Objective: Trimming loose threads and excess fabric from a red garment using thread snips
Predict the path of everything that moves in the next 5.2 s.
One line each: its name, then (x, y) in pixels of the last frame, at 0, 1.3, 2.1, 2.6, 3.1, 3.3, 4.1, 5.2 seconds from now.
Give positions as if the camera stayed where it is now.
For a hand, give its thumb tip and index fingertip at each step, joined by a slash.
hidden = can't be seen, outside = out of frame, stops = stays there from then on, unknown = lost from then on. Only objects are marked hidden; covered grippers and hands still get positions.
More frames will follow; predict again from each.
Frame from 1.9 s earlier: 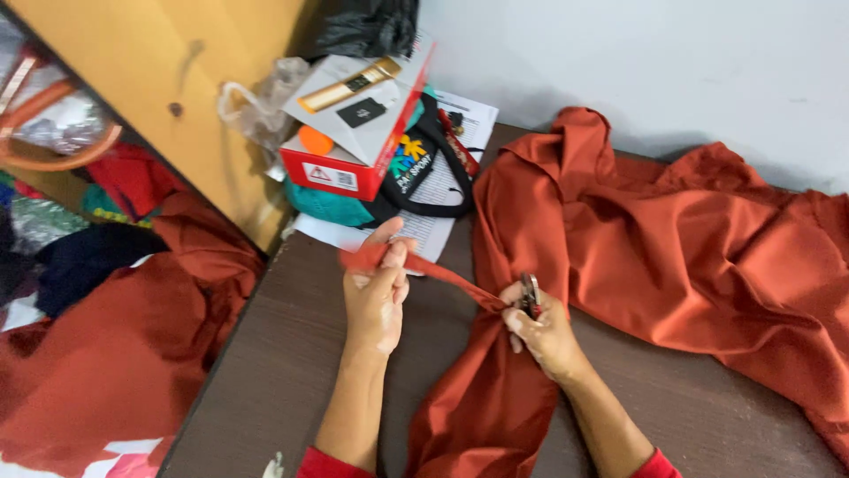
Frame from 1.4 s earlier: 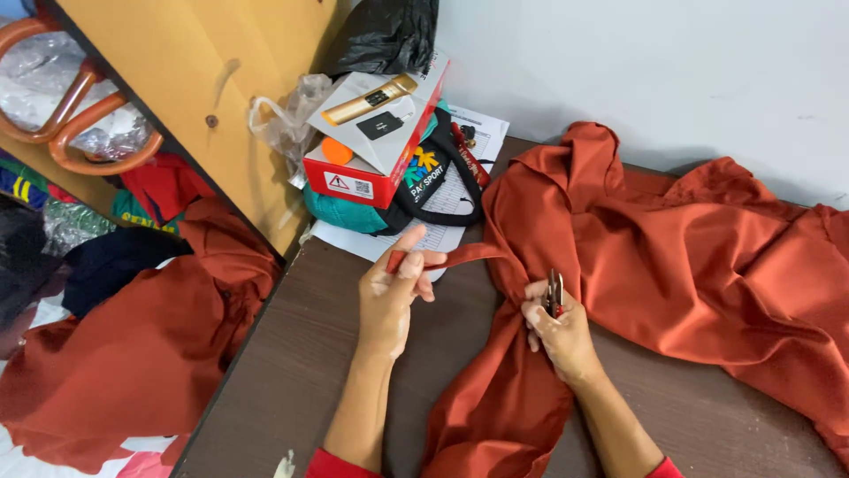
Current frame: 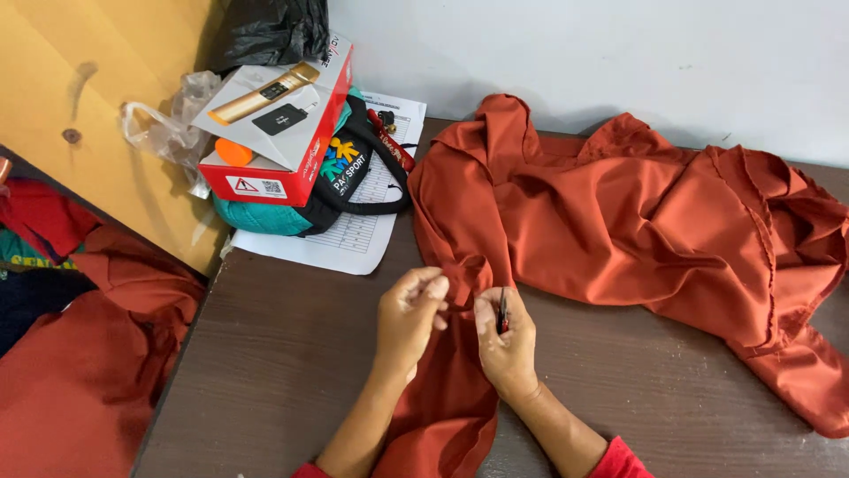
red-handled thread snips: (503, 312) (506, 305) (483, 307) (483, 301) (482, 300) (485, 297) (479, 300) hidden
left hand: (444, 285)/(447, 276) (463, 293)/(462, 288) (446, 280)/(442, 273) (456, 284)/(452, 278) (459, 291)/(458, 284) (462, 293)/(460, 285) (446, 286)/(448, 274) (455, 285)/(462, 279)
right hand: (483, 301)/(480, 310) (485, 290)/(476, 292) (459, 308)/(470, 292) (462, 304)/(475, 292) (462, 302)/(472, 292) (469, 294)/(469, 294) (457, 301)/(469, 290) (485, 287)/(475, 293)

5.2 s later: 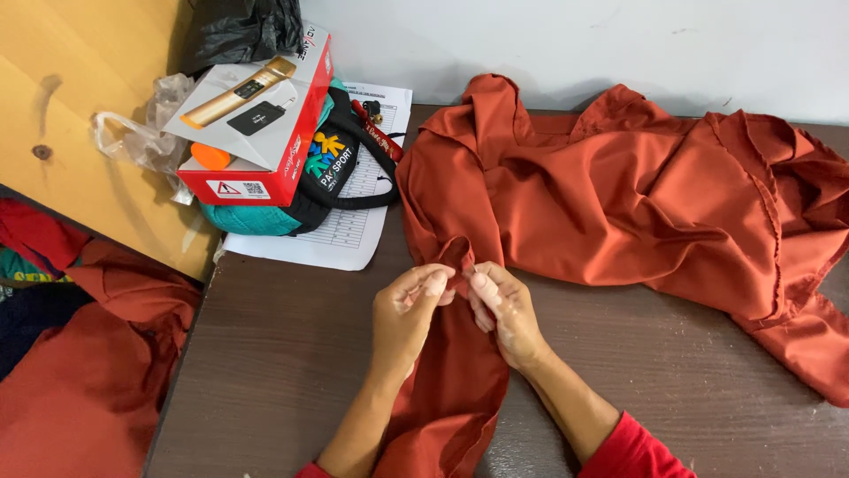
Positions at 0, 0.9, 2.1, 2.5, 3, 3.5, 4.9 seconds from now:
red-handled thread snips: hidden (477, 303) (465, 289) (469, 290) (470, 288) (512, 249) (489, 292)
left hand: (443, 274)/(450, 268) (443, 283)/(440, 266) (435, 276)/(428, 260) (438, 277)/(428, 262) (441, 279)/(432, 266) (367, 262)/(353, 236) (449, 302)/(430, 281)
right hand: (476, 274)/(467, 281) (453, 294)/(454, 285) (447, 292)/(455, 282) (450, 289)/(454, 282) (450, 289)/(450, 289) (510, 256)/(498, 265) (453, 291)/(457, 295)

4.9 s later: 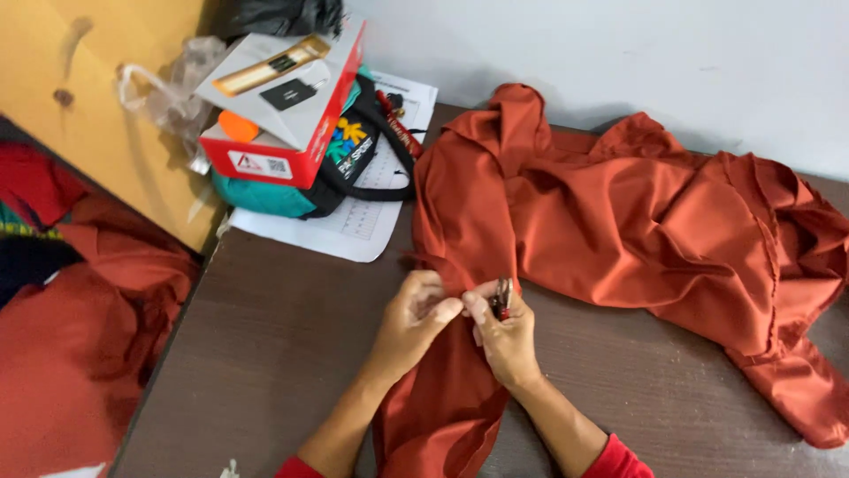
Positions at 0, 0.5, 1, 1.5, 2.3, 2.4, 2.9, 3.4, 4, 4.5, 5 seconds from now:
red-handled thread snips: (503, 299) (492, 305) (466, 301) (457, 302) (507, 264) (538, 258) (541, 273) (563, 271) (540, 273) (487, 303) (495, 307)
left hand: (463, 305)/(443, 281) (425, 276)/(427, 279) (421, 270)/(426, 270) (435, 279)/(437, 278) (425, 275)/(425, 273) (405, 268)/(407, 268) (383, 261)/(398, 259) (316, 251)/(317, 245) (442, 312)/(431, 300) (455, 320)/(462, 282) (449, 313)/(462, 300)
right hand: (467, 294)/(469, 298) (460, 304)/(474, 335) (452, 308)/(457, 295) (446, 311)/(453, 295) (512, 271)/(494, 274) (540, 260)/(517, 267) (523, 263)/(508, 268) (547, 263)/(525, 266) (519, 263)/(504, 271) (455, 301)/(456, 303) (469, 299)/(465, 300)

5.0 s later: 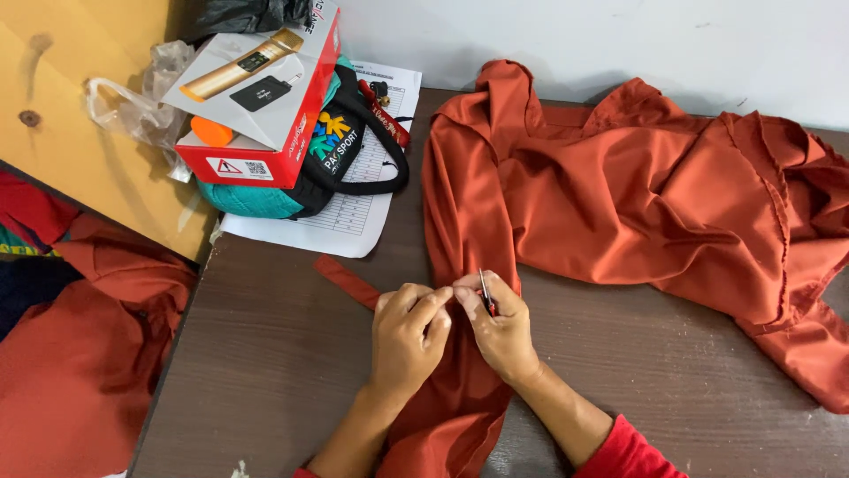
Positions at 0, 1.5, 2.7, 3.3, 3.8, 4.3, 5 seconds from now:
rust-red garment: (584, 212) (637, 246) (671, 321) outside outside (620, 69) (542, 241)
red-handled thread snips: (487, 295) (574, 260) (684, 414) hidden hidden hidden (635, 403)
left hand: (439, 305)/(451, 290) (130, 323)/(110, 322) (485, 284)/(458, 250) (645, 349)/(620, 255) (686, 96)/(679, 96) (285, 45)/(289, 30) (480, 425)/(464, 388)
right hand: (459, 289)/(456, 290) (559, 249)/(543, 247) (649, 388)/(629, 376) unknown

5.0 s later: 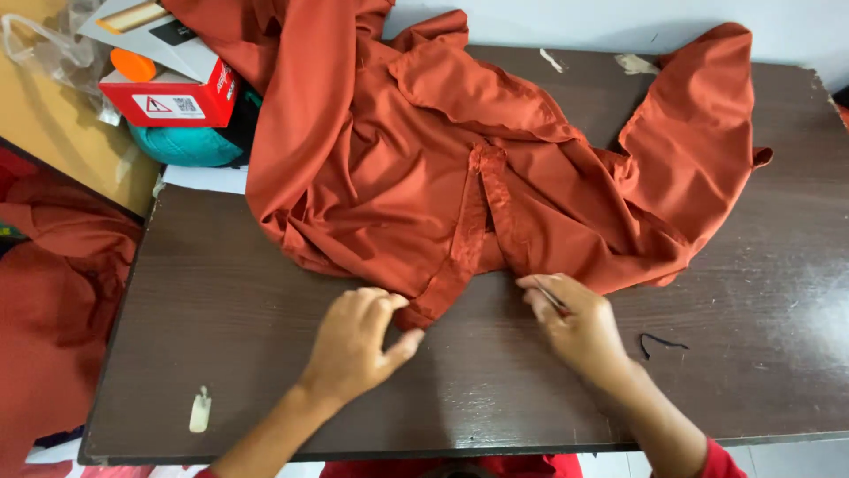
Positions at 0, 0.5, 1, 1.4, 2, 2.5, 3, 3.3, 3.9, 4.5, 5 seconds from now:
rust-red garment: (464, 166) (474, 158) (479, 157) (474, 159) (481, 159) (480, 162) (471, 158) (472, 158) (470, 160) stops
red-handled thread snips: (552, 299) (528, 298) (604, 254) (523, 244) (595, 218) (503, 265) (512, 232) (512, 242) (528, 245) (513, 256) (496, 313)
left hand: (417, 331)/(401, 300) (445, 322)/(436, 300) (440, 291)/(445, 274) (394, 246)/(399, 261) (396, 251)/(400, 235) (417, 295)/(427, 256) (425, 280)/(429, 260) (435, 277)/(433, 263) (449, 316)/(457, 301) (488, 290)/(487, 259) (478, 286)/(476, 270)
right hand: (531, 294)/(520, 284) (505, 288)/(510, 291) (568, 246)/(559, 252) (521, 253)/(532, 230) (565, 237)/(561, 227) (475, 268)/(468, 223) (476, 244)/(479, 242) (478, 254)/(475, 256) (494, 258)/(498, 272) (481, 275)/(482, 292) (460, 318)/(460, 320)

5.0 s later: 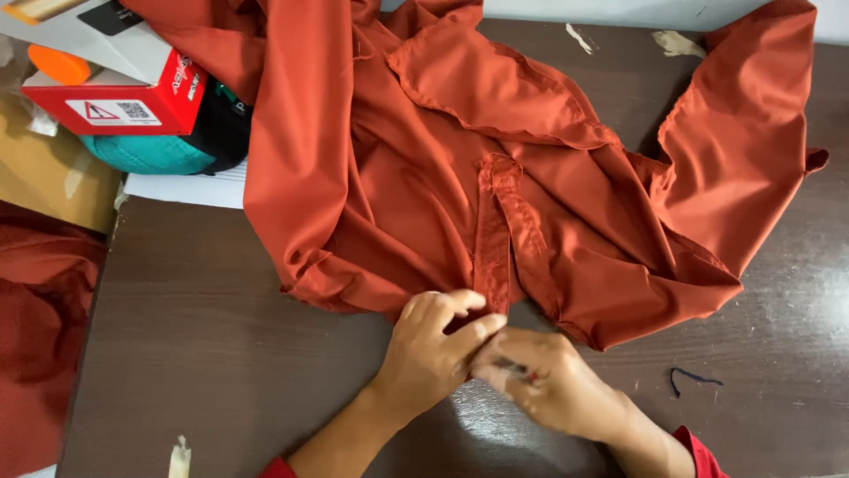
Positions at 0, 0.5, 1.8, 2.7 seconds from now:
red-handled thread snips: (520, 372) (521, 313) (538, 300) (511, 322)
left hand: (498, 335)/(496, 316) (471, 304)/(466, 313) outside (457, 299)/(471, 289)
right hand: (477, 378)/(477, 378) (513, 329)/(516, 295) (501, 310)/(517, 333) (471, 314)/(490, 290)

